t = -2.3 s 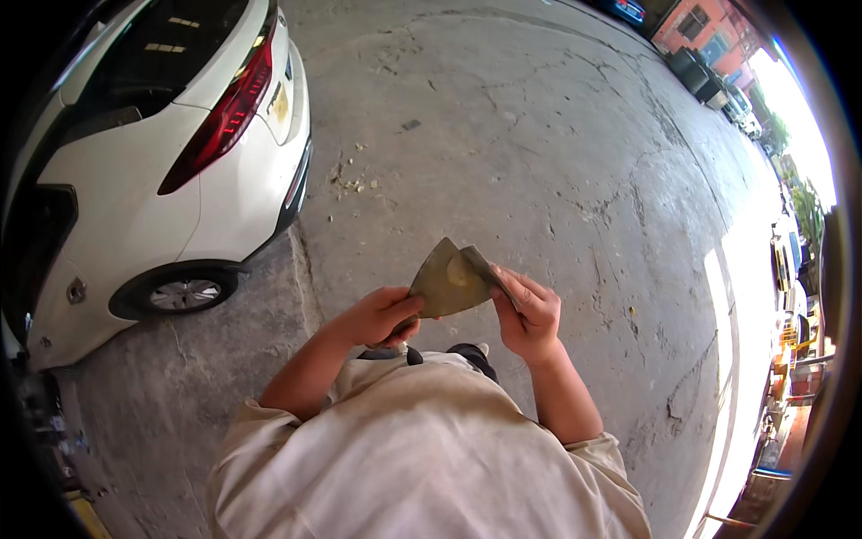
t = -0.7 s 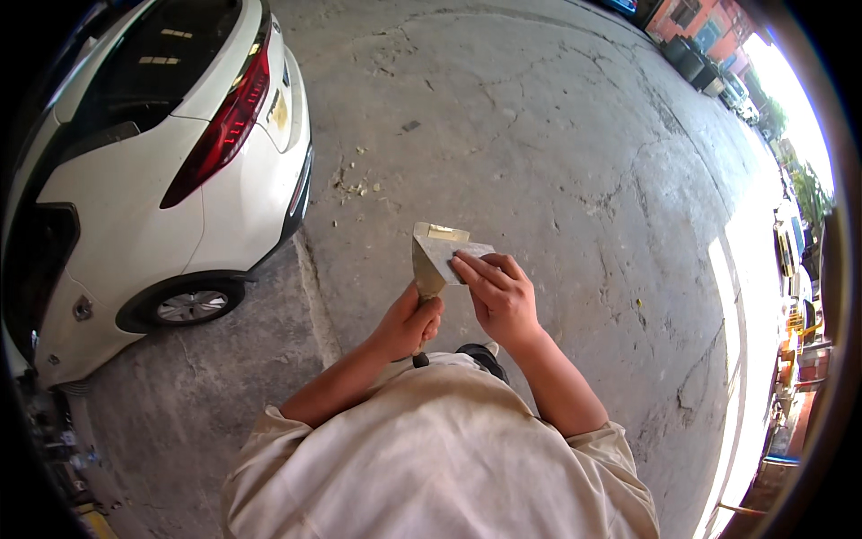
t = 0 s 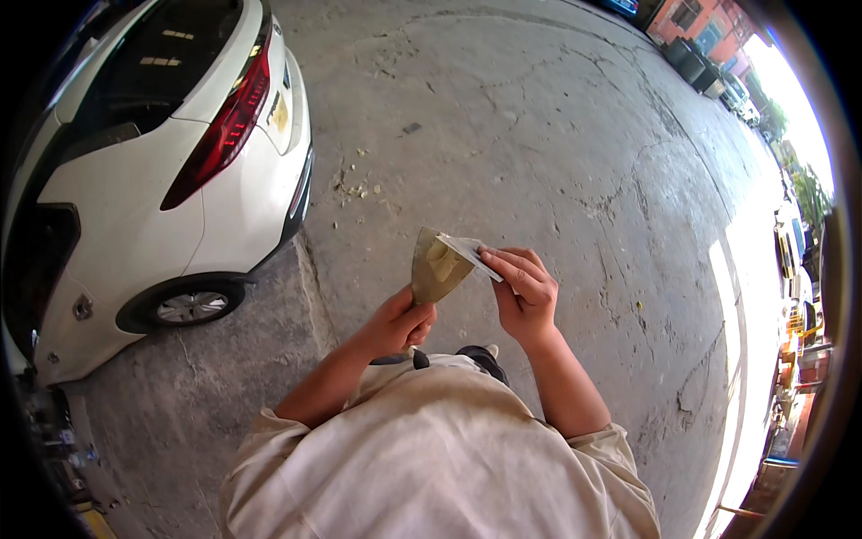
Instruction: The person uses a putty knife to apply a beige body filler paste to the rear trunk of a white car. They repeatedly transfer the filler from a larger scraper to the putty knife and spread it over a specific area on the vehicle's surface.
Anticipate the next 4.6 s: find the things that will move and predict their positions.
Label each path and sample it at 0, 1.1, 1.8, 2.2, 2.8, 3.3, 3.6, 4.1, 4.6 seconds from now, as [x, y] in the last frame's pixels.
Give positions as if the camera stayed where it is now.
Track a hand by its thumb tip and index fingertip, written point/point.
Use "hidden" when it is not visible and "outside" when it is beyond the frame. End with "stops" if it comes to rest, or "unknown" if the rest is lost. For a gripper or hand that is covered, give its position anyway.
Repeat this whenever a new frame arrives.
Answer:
wide putty knife with handle: [432, 275] [418, 262] [434, 273] [430, 265] [433, 262] [419, 276] [453, 286] [440, 277] [433, 276]
rectangular metal scraper: [470, 256] [520, 255] [491, 283] [494, 252] [451, 271] [476, 283] [481, 308] [543, 247] [490, 281]
left hand: [431, 308]/[428, 310] [419, 298]/[421, 276] [420, 305]/[430, 303] [438, 300]/[439, 293] [435, 298]/[438, 298] [411, 313]/[417, 311] [426, 314]/[443, 276] [428, 306]/[436, 313] [423, 306]/[425, 317]
right hand: [495, 276]/[484, 254] [540, 257]/[537, 238] [507, 294]/[497, 277] [507, 277]/[504, 254] [478, 293]/[460, 269] [494, 284]/[483, 271] [490, 277]/[478, 271] [546, 273]/[554, 250] [517, 298]/[498, 279]

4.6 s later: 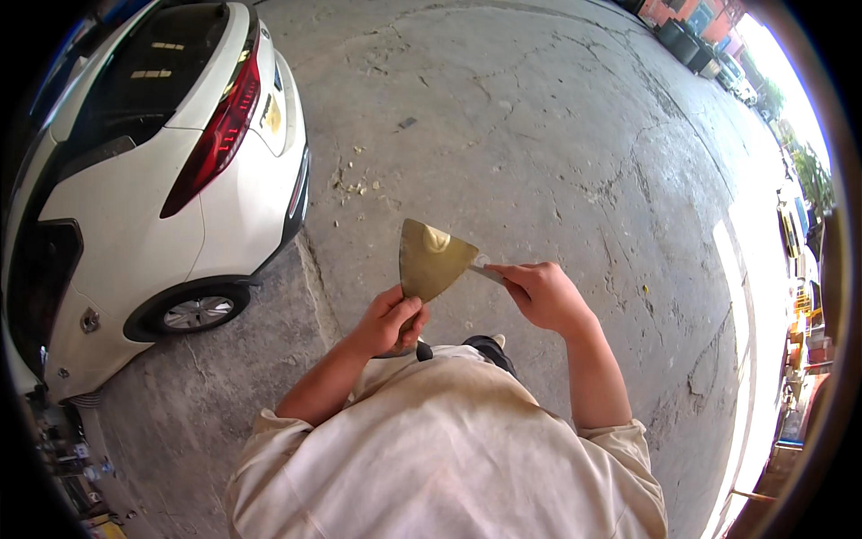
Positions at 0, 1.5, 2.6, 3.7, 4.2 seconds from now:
wide putty knife with handle: [428, 267] [443, 280] [428, 279] [441, 279] [447, 284]
rectangular metal scraper: [486, 269] [468, 277] [484, 273] [475, 290] [513, 252]
left hand: [419, 297]/[422, 309] [428, 313]/[439, 291] [418, 309]/[418, 321] [440, 317]/[442, 315] [429, 306]/[437, 318]
right hand: [515, 285]/[494, 267] [480, 272]/[470, 261] [505, 284]/[487, 273] [495, 285]/[488, 283] [519, 277]/[519, 254]

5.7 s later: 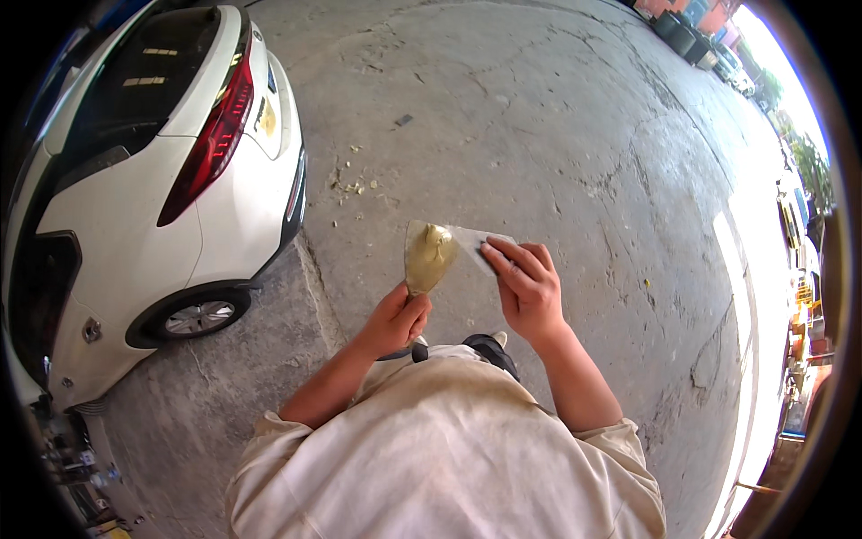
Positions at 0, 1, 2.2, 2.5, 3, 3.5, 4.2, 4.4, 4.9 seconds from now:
wide putty knife with handle: [426, 264] [418, 268] [433, 281] [457, 275] [424, 270] [441, 287] [432, 292] [434, 284] [421, 255]
rectangular metal scraper: [480, 249] [454, 265] [468, 257] [472, 306] [515, 251] [484, 274] [519, 246] [477, 275] [464, 287]
left hand: [424, 299]/[424, 307] [425, 298]/[423, 308] [423, 314]/[418, 323] [427, 305]/[443, 268] [420, 311]/[426, 292] [422, 323]/[424, 326] [411, 320]/[426, 325] [417, 315]/[432, 317] [429, 301]/[430, 278]
right hand: [500, 271]/[486, 248] [476, 296]/[452, 272] [500, 273]/[486, 257] [482, 273]/[469, 270] [541, 255]/[532, 242] [508, 297]/[490, 279] [532, 265]/[529, 245] [497, 291]/[484, 268] [485, 279]/[474, 274]

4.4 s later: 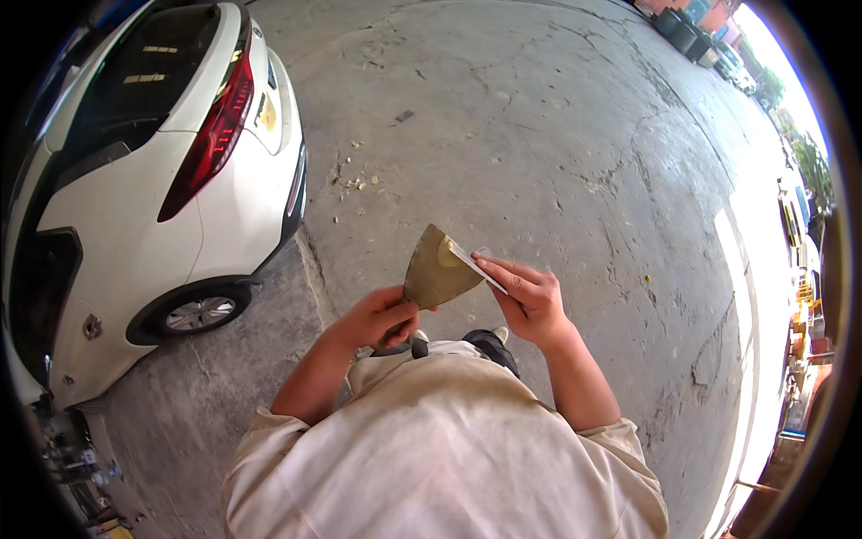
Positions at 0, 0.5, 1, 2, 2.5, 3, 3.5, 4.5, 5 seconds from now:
wide putty knife with handle: [434, 276] [421, 247] [446, 273] [456, 272] [444, 270] [427, 246] [442, 251] [233, 102] [219, 35]
rectangular metal scraper: [477, 267] [464, 280] [472, 297] [489, 258] [494, 256] [519, 235] [473, 257] [384, 158] [308, 100]
left hand: [417, 307]/[431, 310] [429, 293]/[430, 270] [431, 306]/[434, 265] [438, 300]/[443, 306] [422, 299]/[427, 305] [427, 289]/[429, 288] [420, 281]/[431, 248] [233, 111]/[240, 117] [220, 46]/[223, 47]
right hand: [497, 283]/[484, 259] [485, 272]/[473, 267] [481, 279]/[471, 281] [514, 275]/[498, 253] [510, 277]/[503, 265] [534, 242]/[530, 228] [487, 243]/[480, 243] [392, 153]/[390, 150] [308, 102]/[306, 101]

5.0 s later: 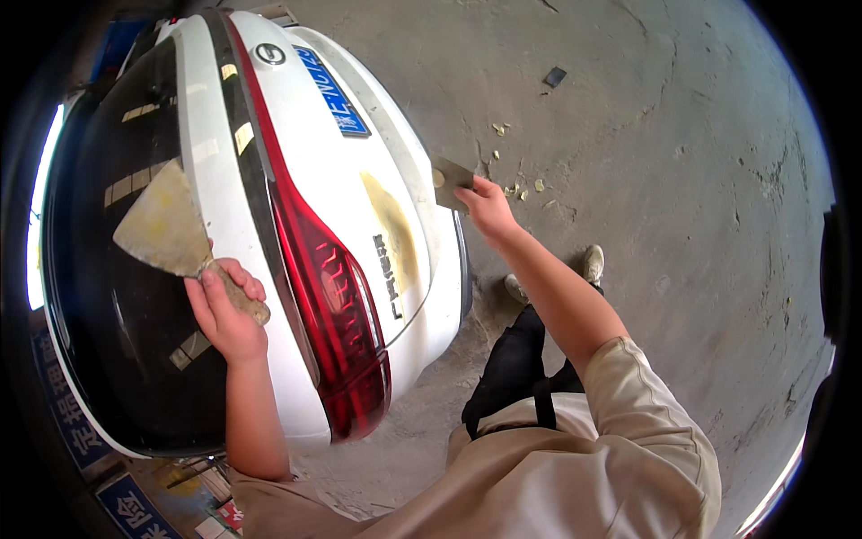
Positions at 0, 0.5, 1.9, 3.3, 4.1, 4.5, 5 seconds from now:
wide putty knife with handle: [175, 236] [124, 257] hidden hidden [354, 254] [338, 244] [206, 238]
rectangular metal scraper: [453, 183] [357, 169] [377, 200] [410, 289] [443, 168] [402, 209] [425, 162]
left hand: [205, 272]/[211, 244] [166, 297]/[159, 273] [174, 300]/[213, 292] [176, 297]/[214, 302] [329, 294]/[336, 301] [327, 282]/[333, 292] [217, 278]/[245, 263]
right hand: [456, 191]/[448, 183] [383, 174]/[367, 169] [399, 212]/[381, 197] [426, 306]/[409, 290] [448, 184]/[439, 157] [427, 222]/[390, 188] [438, 173]/[425, 161]

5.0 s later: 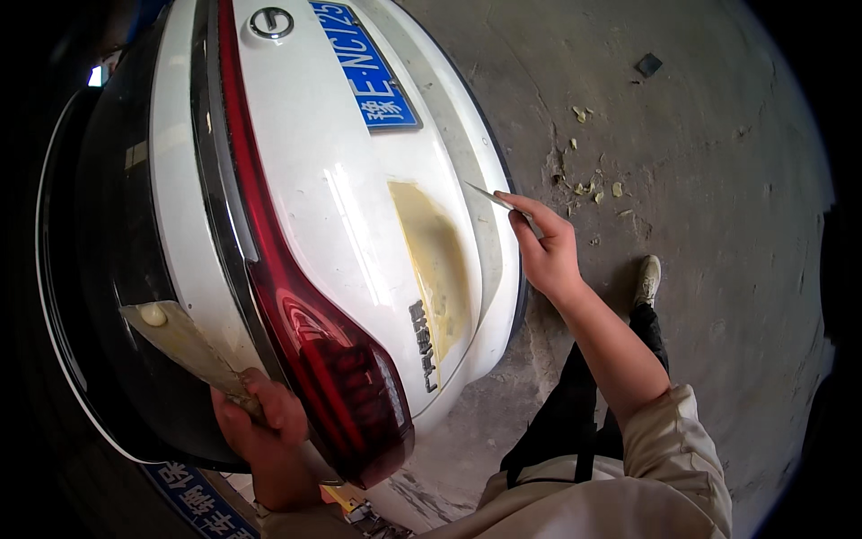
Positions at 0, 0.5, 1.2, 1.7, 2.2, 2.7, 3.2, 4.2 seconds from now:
wide putty knife with handle: [189, 350] [151, 374] [150, 372] [150, 369] [152, 367] [153, 372] [394, 375] [359, 381]
rectangular metal scraper: [496, 199] [402, 177] [411, 213] [440, 250] [457, 300] [467, 353] [542, 301] [439, 360]
left hand: [211, 410]/[242, 370] [198, 415]/[220, 395] [197, 419]/[217, 401] [199, 416]/[222, 402] [203, 414]/[225, 408] [201, 422]/[223, 399] [356, 423]/[360, 433] [355, 399]/[339, 380]
right hand: [513, 218]/[497, 199] [430, 187]/[408, 176] [432, 223]/[416, 209] [455, 267]/[443, 249] [470, 324]/[458, 303] [489, 363]/[477, 344] [542, 328]/[539, 289] [457, 346]/[428, 309]

